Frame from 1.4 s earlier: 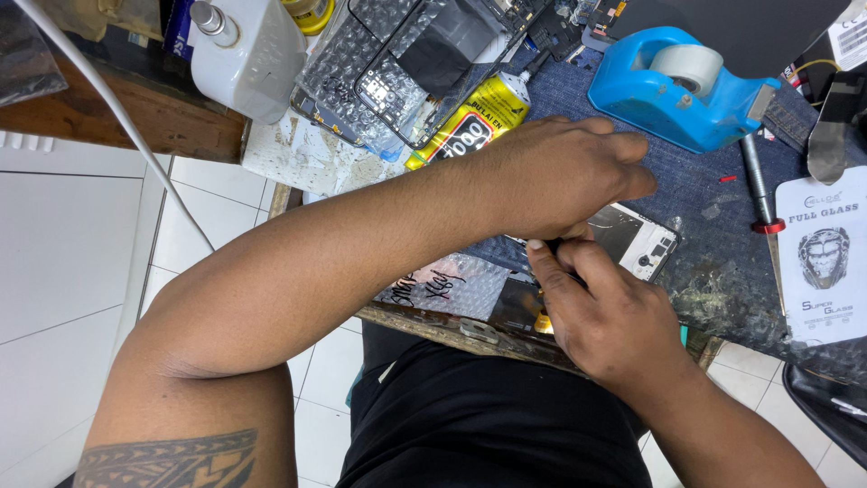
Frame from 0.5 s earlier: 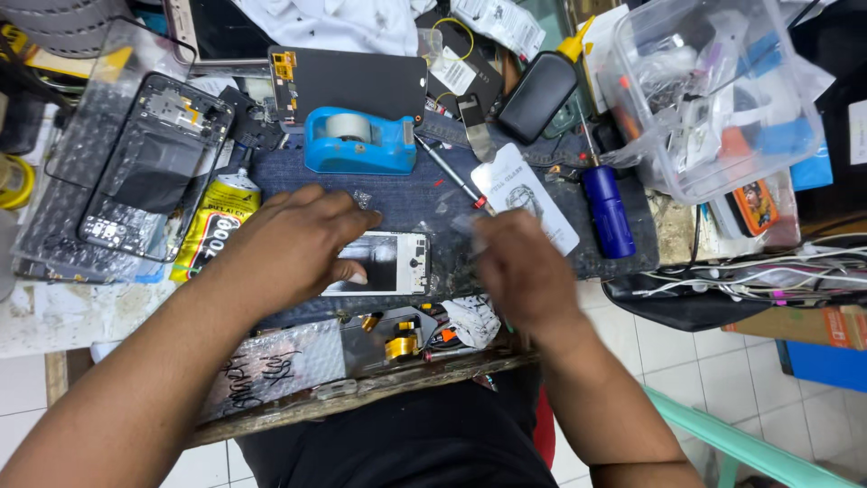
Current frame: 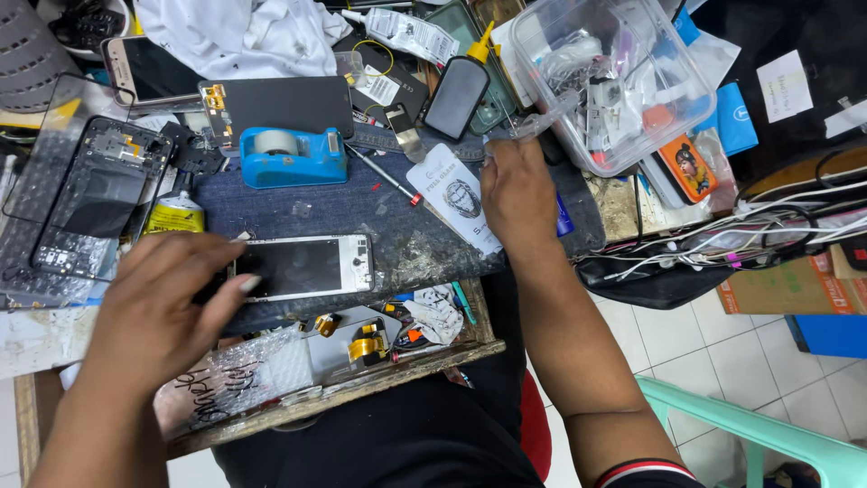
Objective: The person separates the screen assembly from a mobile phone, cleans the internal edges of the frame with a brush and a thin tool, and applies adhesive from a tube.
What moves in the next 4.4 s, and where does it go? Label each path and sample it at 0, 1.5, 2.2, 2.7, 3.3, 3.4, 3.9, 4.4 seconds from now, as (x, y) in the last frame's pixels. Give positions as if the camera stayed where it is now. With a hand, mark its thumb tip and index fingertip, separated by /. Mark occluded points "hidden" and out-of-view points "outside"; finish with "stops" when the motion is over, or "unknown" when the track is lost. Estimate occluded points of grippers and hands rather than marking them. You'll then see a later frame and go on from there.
teal toothbrush: (465, 304) (453, 290) (496, 310) (615, 339) (744, 483) (722, 454) (431, 341) (345, 343)
left hand: (250, 280)/(237, 248) (313, 410)/(312, 393) (390, 380)/(392, 364) (454, 359)/(455, 337) (434, 368)/(434, 341) (422, 367)/(422, 341) (207, 349)/(178, 296) (236, 362)/(257, 355)
right hand: (491, 161)/(490, 146) (463, 323)/(462, 313) (538, 351)/(532, 335) (664, 373)/(654, 361) (782, 475)/(774, 477) (779, 482)/(769, 483) (480, 330)/(469, 328) (385, 347)/(375, 334)

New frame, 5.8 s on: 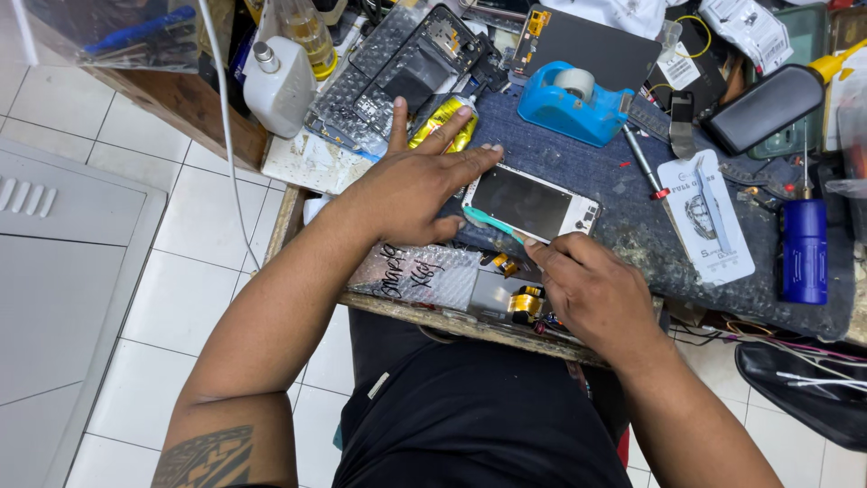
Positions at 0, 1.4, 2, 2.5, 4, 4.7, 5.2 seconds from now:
teal toothbrush: (515, 233) (563, 267) (608, 287) (608, 294) (553, 191) (594, 214) (643, 242)
left hand: (445, 228)/(496, 150) (515, 253)/(550, 193) (515, 265)/(547, 233) (518, 253)/(547, 231) (529, 257)/(552, 224) (526, 259)/(549, 224) (520, 257)/(551, 226)
right hand: (547, 270)/(531, 248) (594, 313)/(580, 276) (639, 325)/(632, 309) (632, 332)/(626, 312) (581, 220)/(573, 199) (623, 243)/(611, 223) (661, 277)/(654, 264)

